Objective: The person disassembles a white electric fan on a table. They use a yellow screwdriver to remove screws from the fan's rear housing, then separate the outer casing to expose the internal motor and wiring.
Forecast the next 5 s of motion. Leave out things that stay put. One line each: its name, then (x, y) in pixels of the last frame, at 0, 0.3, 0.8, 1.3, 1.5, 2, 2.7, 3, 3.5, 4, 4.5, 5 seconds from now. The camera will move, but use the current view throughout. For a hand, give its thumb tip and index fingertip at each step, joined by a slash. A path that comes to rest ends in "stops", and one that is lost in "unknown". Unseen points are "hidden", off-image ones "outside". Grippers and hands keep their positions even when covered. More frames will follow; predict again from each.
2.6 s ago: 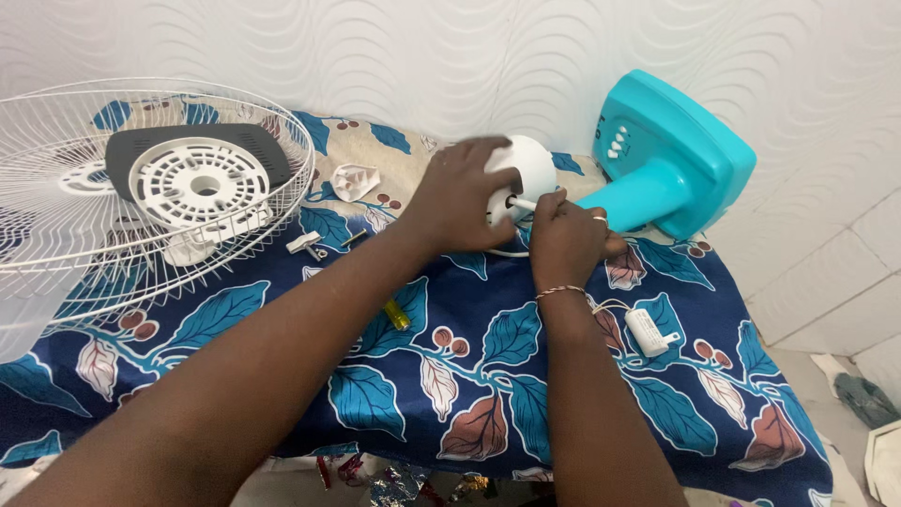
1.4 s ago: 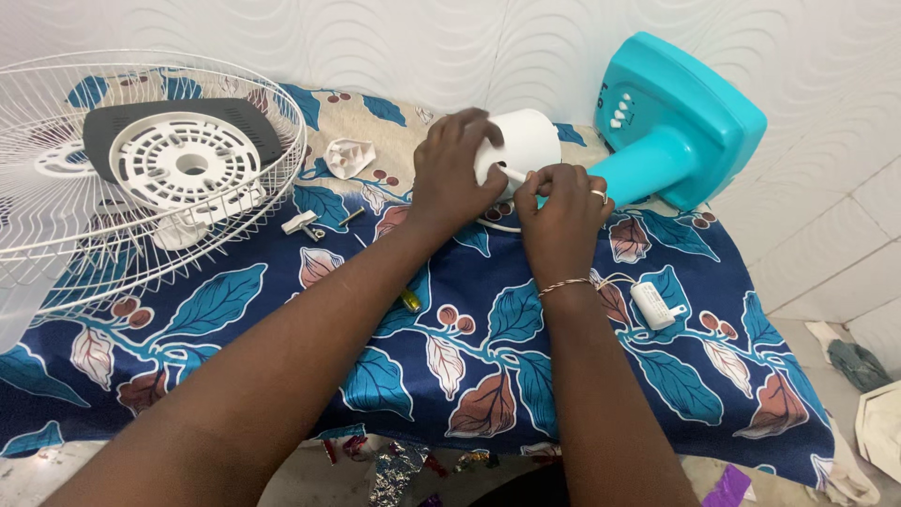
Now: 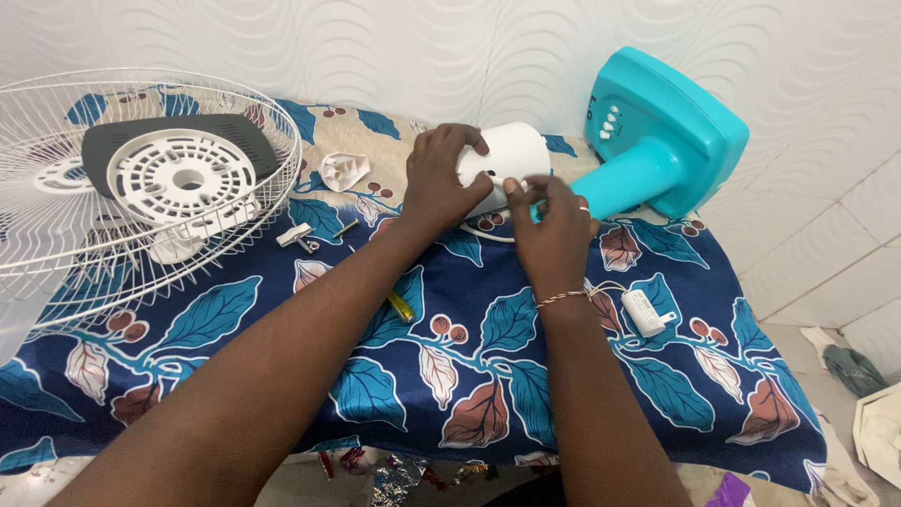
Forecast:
left hand: (484, 180)/(480, 150) (483, 180)/(479, 150) (482, 179)/(478, 150) (483, 180)/(479, 151) (483, 180)/(479, 151) (481, 177)/(477, 148) (480, 174)/(476, 145) (481, 175)/(477, 145) (475, 171)/(468, 134) stops
right hand: (508, 189)/(526, 188) (515, 199)/(522, 183) (511, 197)/(520, 182) (511, 194)/(521, 183) (517, 200)/(519, 183) (514, 199)/(515, 187) (499, 182)/(515, 185) (508, 194)/(515, 183) (560, 200)/(554, 191) (506, 206)/(511, 188) (500, 189)/(512, 183) (505, 187)/(511, 182)

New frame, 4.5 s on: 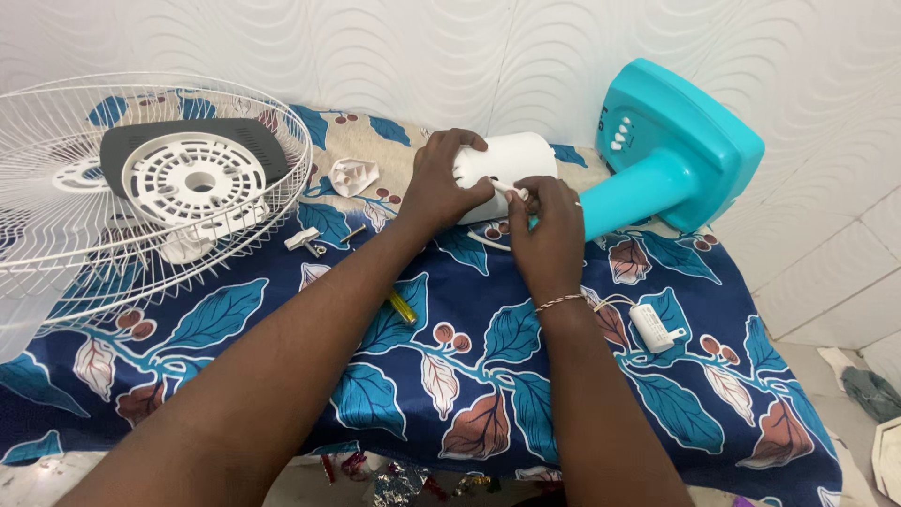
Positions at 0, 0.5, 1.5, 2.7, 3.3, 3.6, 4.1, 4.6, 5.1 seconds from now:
right hand: (509, 195)/(521, 189) (515, 193)/(521, 188) (515, 174)/(538, 187) (520, 191)/(521, 179) (513, 180)/(525, 186) (523, 190)/(526, 182) (518, 180)/(527, 186) (531, 194)/(521, 183) (529, 200)/(523, 185)

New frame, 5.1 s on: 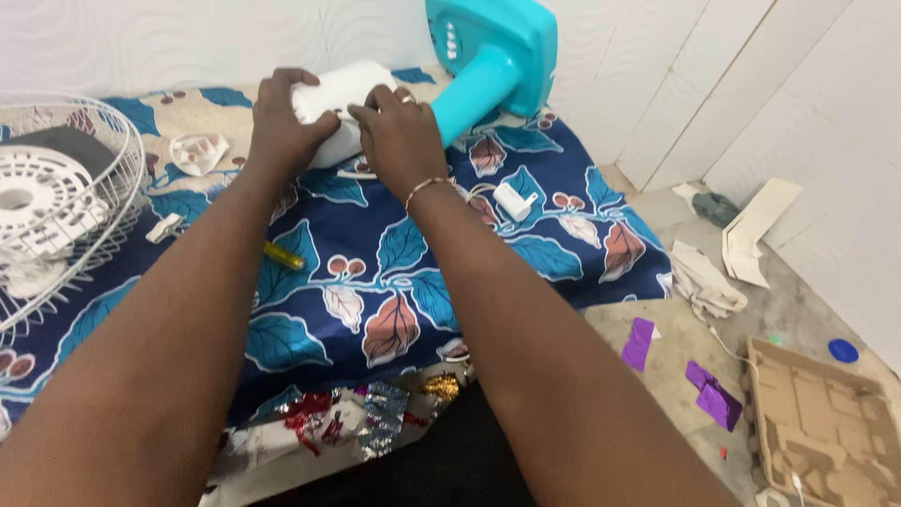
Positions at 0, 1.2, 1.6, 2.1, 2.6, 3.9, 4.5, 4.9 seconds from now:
right hand: (361, 126)/(350, 113) (355, 127)/(354, 115) (358, 135)/(351, 108) (364, 137)/(354, 111) (361, 132)/(366, 117) (356, 134)/(364, 99) (358, 136)/(365, 105) (364, 131)/(362, 111)

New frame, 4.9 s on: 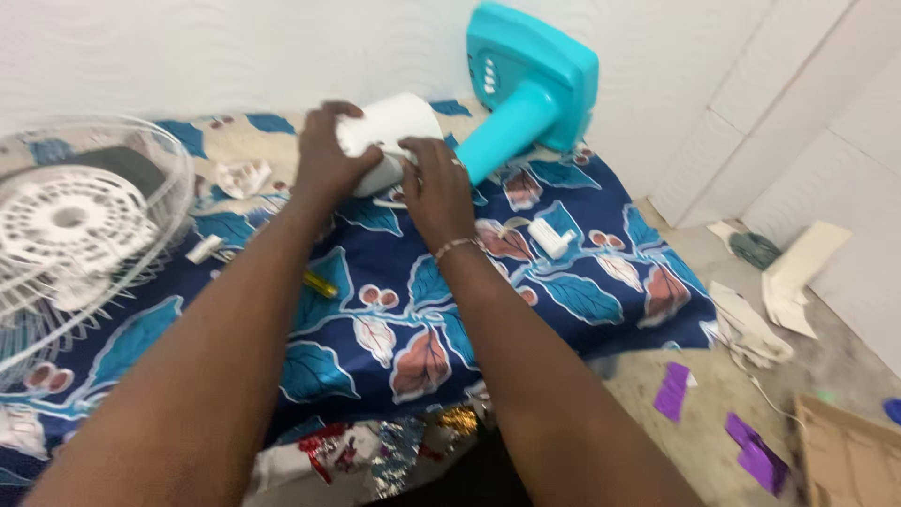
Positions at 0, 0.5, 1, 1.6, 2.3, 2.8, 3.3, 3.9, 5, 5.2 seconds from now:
white plastic motor housing: (387, 137) (393, 138) (390, 139) (392, 141) (391, 141) (390, 144) (376, 139) (374, 135) (365, 145) (364, 145)
left hand: (376, 147)/(356, 111) (377, 155)/(356, 118) (376, 161)/(356, 123) (376, 161)/(358, 121) (376, 162)/(358, 123) (377, 168)/(358, 126) (370, 174)/(344, 121) (366, 182)/(341, 116) (368, 193)/(333, 126) (370, 186)/(330, 125)
right hand: (405, 159)/(405, 140) (407, 163)/(407, 146) (402, 158)/(413, 157) (404, 166)/(416, 166) (403, 175)/(410, 161) (410, 183)/(406, 172) (386, 177)/(391, 150) (377, 187)/(392, 160) (366, 187)/(398, 138) (363, 178)/(427, 116)

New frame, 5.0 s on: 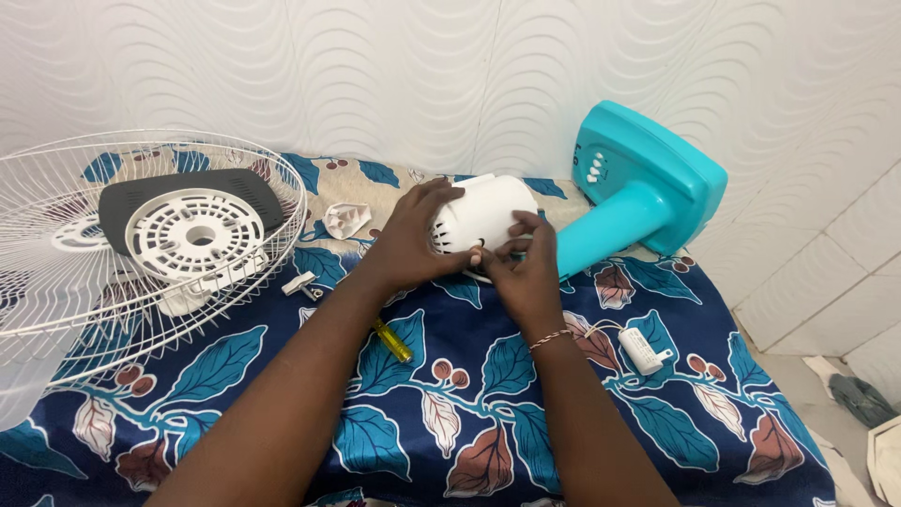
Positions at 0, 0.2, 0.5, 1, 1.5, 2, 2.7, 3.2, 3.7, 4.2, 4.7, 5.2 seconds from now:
white plastic motor housing: (483, 215) (482, 215) (479, 218) (480, 218) (478, 218) (466, 221) (451, 221) (444, 207) (452, 202) (445, 182) (439, 183) (427, 173)
grey metal fan motor with white knob: hidden hidden hidden hidden hidden hidden hidden (502, 237) (496, 233) (500, 220) (500, 231) (479, 245)
left hand: (477, 263)/(458, 191) (479, 256)/(454, 189) (471, 238)/(444, 180) (465, 246)/(439, 183) (459, 252)/(439, 181) (450, 230)/(426, 174) (443, 244)/(412, 178) (426, 209)/(394, 158) (466, 246)/(401, 159) (432, 216)/(404, 168) (417, 199)/(410, 184) (424, 213)/(415, 207)
right hand: (473, 254)/(516, 214) (473, 245)/(549, 199) (469, 245)/(547, 201) (476, 247)/(538, 194) (493, 235)/(531, 195) (510, 224)/(532, 197) (515, 239)/(517, 214) (512, 244)/(514, 238) (495, 239)/(505, 244) (533, 238)/(539, 237) (541, 242)/(544, 238) (514, 257)/(521, 250)

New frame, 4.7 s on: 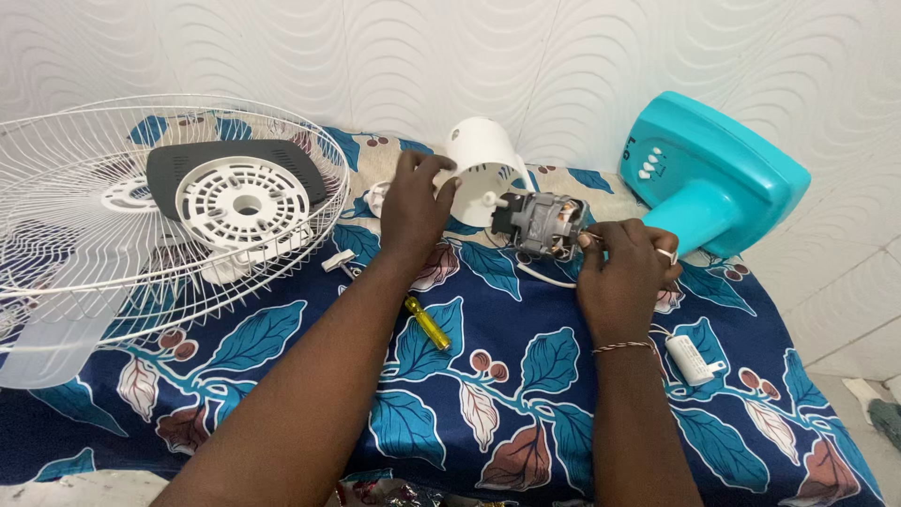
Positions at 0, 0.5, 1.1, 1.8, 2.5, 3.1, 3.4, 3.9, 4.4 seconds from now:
grey metal fan motor with white knob: (542, 224) (518, 237) (516, 234) (511, 238) (509, 245) (501, 242) (501, 246) (510, 252) (513, 249)
left hand: (457, 184)/(450, 168) (464, 200)/(453, 193) (476, 233)/(457, 222) (476, 236)/(461, 227) (472, 238)/(456, 227) (476, 226)/(449, 239) (476, 228)/(449, 239) (476, 230)/(449, 239) (475, 235)/(455, 227)
right hand: (585, 239)/(589, 235) (556, 253)/(563, 245) (554, 261)/(563, 250) (541, 208)/(544, 189) (489, 214)/(482, 200) (493, 212)/(482, 201) (488, 217)/(487, 202) stops

